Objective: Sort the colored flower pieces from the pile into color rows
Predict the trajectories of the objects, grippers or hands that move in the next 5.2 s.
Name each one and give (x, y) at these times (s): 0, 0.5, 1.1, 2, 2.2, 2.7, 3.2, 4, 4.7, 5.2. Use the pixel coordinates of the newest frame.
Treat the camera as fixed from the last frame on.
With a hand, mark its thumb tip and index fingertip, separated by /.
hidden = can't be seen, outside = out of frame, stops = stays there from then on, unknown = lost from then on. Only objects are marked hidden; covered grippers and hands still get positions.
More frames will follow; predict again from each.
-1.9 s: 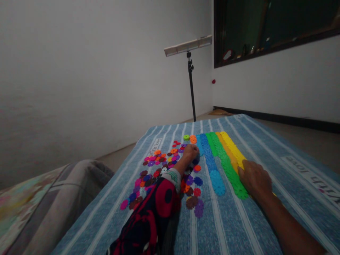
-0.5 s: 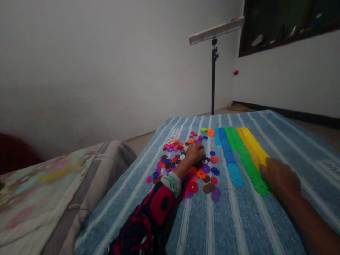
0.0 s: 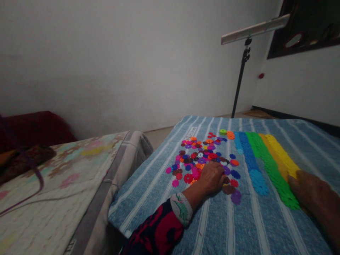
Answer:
small light blue flower piece: hidden hidden hidden (181, 154) (192, 152) (230, 143) (232, 144) (234, 145) stops
left hand: (226, 177)/(223, 177) (199, 167)/(202, 168) (171, 171)/(171, 170) (182, 159)/(181, 159) (192, 154)/(191, 153) (227, 145)/(230, 145) (229, 145)/(230, 145) unknown
right hand: (289, 175)/(296, 187) (291, 176)/(297, 189) (288, 175)/(293, 182) (286, 174)/(291, 178) stops

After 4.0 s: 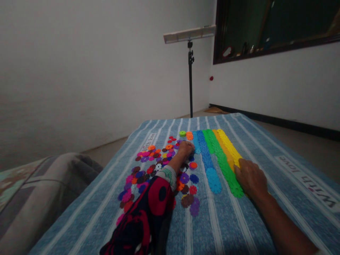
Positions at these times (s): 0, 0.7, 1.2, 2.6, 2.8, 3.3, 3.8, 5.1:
right hand: (236, 167)/(239, 167) (236, 167)/(239, 167) (236, 167)/(240, 168) (238, 169)/(242, 175) (238, 169)/(242, 175) (237, 168)/(241, 172) (237, 169)/(241, 173) (237, 167)/(240, 168)

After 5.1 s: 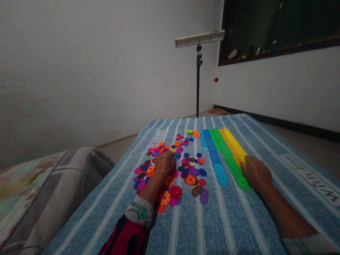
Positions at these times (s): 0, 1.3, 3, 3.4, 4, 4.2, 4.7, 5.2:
small light blue flower piece: hidden hidden hidden hidden (195, 168) (200, 155) (204, 149) (205, 150)
left hand: (173, 157)/(174, 160) (195, 170)/(197, 166) (200, 184)/(202, 183) (204, 186)/(203, 183) (195, 172)/(196, 172) (198, 159)/(199, 158) (201, 151)/(204, 150) (201, 153)/(203, 150)

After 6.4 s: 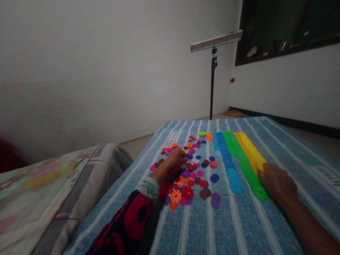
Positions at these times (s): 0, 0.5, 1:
left hand: (183, 161)/(186, 160) (180, 169)/(186, 167) (180, 162)/(181, 163)

